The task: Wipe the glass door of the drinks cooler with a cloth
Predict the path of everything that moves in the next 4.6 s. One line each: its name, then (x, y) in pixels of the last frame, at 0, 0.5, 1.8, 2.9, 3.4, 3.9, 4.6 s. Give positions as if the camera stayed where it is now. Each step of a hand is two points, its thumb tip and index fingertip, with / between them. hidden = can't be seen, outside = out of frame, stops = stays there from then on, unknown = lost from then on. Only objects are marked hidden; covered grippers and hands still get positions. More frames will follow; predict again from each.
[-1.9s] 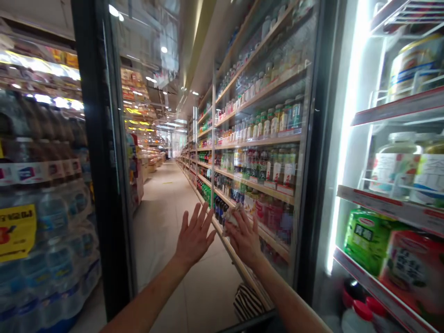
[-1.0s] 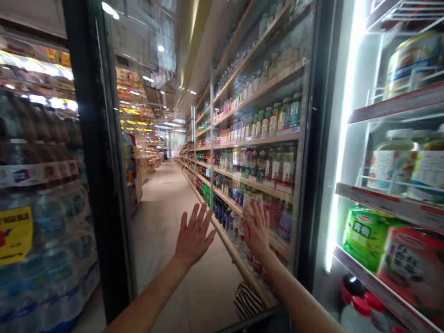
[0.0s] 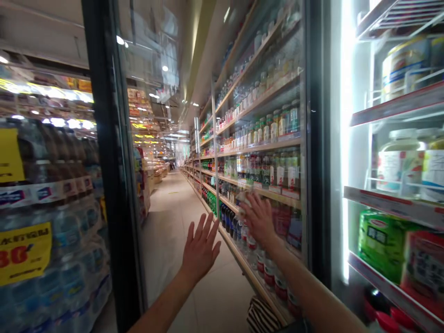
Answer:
small pale cleaning cloth: (250, 203) (262, 192) (266, 165) (192, 232) (192, 242) (182, 258) (233, 207)
left hand: (220, 240)/(219, 220) (197, 204)/(189, 184) (194, 204)/(188, 184) (167, 224)/(161, 205) (161, 257)/(161, 234) (156, 267)/(154, 243) (187, 261)/(189, 238)
right hand: (250, 212)/(244, 200) (261, 202)/(258, 189) (263, 174)/(262, 161) (201, 234)/(189, 229) (199, 250)/(188, 244) (189, 266)/(178, 261) (231, 227)/(223, 217)

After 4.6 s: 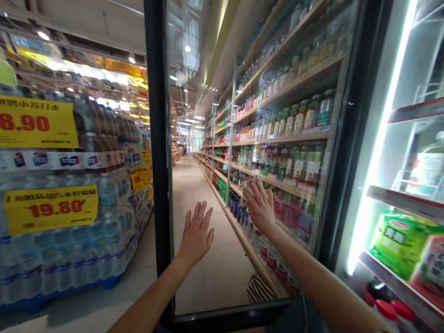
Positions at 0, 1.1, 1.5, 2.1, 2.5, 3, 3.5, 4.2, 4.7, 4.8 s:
small pale cleaning cloth: (252, 190) (267, 215) (297, 209) (274, 200) (280, 189) (274, 180) (274, 177) (284, 159) (259, 151) (266, 140)
left hand: (209, 228)/(212, 209) (240, 233)/(244, 216) (239, 231)/(241, 213) (238, 229)/(239, 211) (227, 213)/(228, 197) (213, 200)/(212, 183) (209, 185)/(205, 167) (207, 184)/(204, 167) (202, 188)/(200, 170) (200, 189)/(197, 170)
right hand: (248, 207)/(242, 197) (270, 225)/(264, 212) (292, 215)/(297, 200) (273, 212)/(269, 200) (278, 199)/(275, 186) (274, 191)/(269, 179) (277, 185)/(271, 173) (275, 169)/(274, 157) (251, 162)/(249, 148) (254, 148)/(255, 134)

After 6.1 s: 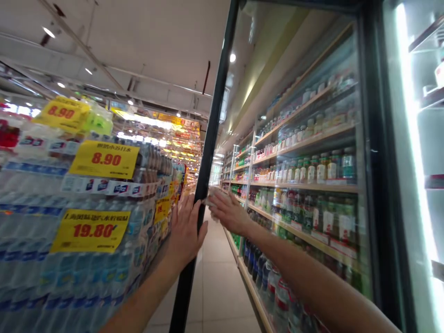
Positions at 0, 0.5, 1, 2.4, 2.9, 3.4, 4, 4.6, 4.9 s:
small pale cleaning cloth: (214, 201) (251, 172) (320, 183) (356, 201) (343, 214) (338, 223) (319, 223) (295, 235) (335, 242)
left hand: (204, 221)/(201, 200) (234, 192)/(232, 176) (259, 193)/(258, 177) (268, 211)/(269, 192) (266, 218)/(271, 201) (269, 223)/(270, 203) (269, 224)/(270, 203) (270, 231)/(270, 210) (270, 235)/(270, 214)
right hand: (219, 210)/(210, 202) (253, 179)/(247, 170) (317, 189)/(313, 177) (344, 205)/(344, 194) (334, 218)/(332, 204) (325, 228)/(323, 215) (313, 233)/(311, 219) (298, 247)/(293, 233) (323, 247)/(324, 232)

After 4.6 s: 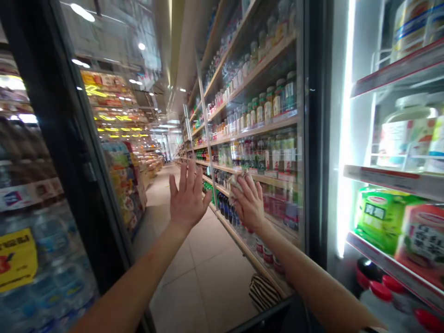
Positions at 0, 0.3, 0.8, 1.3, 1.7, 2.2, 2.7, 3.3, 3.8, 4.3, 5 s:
small pale cleaning cloth: (239, 185) (275, 178) (270, 187) (263, 195) (282, 193) (281, 202) (278, 210) (255, 210) (257, 197) (254, 194) (252, 178)
left hand: (210, 190)/(202, 168) (212, 195)/(203, 172) (214, 210)/(207, 190) (214, 211)/(208, 191) (216, 219)/(211, 199) (216, 220)/(212, 201) (217, 225)/(214, 207) (218, 227)/(214, 208) (218, 228)/(215, 209) stops
right hand: (243, 195)/(237, 183) (266, 187)/(266, 172) (261, 196)/(260, 181) (257, 205)/(255, 191) (271, 202)/(272, 188) (270, 211)/(277, 195) (269, 216)/(273, 201) (253, 219)/(250, 205) (255, 209)/(256, 193) (253, 206)/(251, 190) (253, 191)/(247, 177)

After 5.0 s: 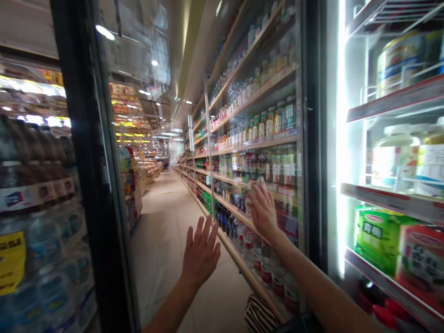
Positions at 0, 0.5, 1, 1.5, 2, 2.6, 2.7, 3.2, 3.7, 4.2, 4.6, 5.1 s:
small pale cleaning cloth: (255, 191) (254, 184) (236, 188) (226, 182) (210, 190) (168, 173) (159, 168) (133, 171) (159, 123) (243, 123) (293, 128) (294, 126)
left hand: (220, 242)/(219, 222) (214, 242)/(215, 222) (190, 210)/(185, 190) (190, 211)/(185, 192) (181, 220)/(180, 202) (142, 263)/(139, 240) (136, 268)/(131, 244) (108, 264)/(98, 241) (141, 204)/(131, 180) (188, 146)/(178, 124) (207, 152)/(199, 131) (209, 153)/(200, 130)
right hand: (256, 204)/(251, 190) (254, 194)/(250, 180) (238, 198)/(230, 186) (229, 194)/(221, 181) (215, 197)/(205, 187) (170, 193)/(157, 183) (161, 192)/(149, 180) (141, 197)/(125, 187) (154, 145)/(141, 131) (241, 130)/(237, 116) (285, 132)/(284, 120) (285, 137)/(285, 126)

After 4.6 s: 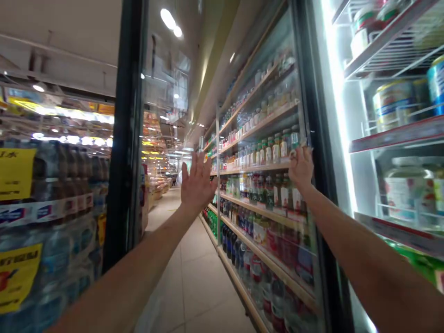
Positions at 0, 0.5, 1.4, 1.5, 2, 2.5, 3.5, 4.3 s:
small pale cleaning cloth: (298, 155) (299, 153) (235, 192) (242, 192) (220, 171) (255, 256) (191, 291) (189, 215)
left hand: (217, 177)/(211, 158) (218, 178)/(212, 157) (229, 206)/(229, 186) (238, 211)/(237, 191) (222, 181)/(227, 169) (252, 274)/(263, 256) (178, 311)/(198, 298) (187, 239)/(199, 222)
right hand: (290, 158)/(289, 147) (291, 163)/(290, 153) (243, 203)/(245, 181) (252, 198)/(254, 178) (260, 195)/(260, 179) (257, 202)/(256, 187) (258, 207)/(256, 191) (258, 207)/(256, 191)

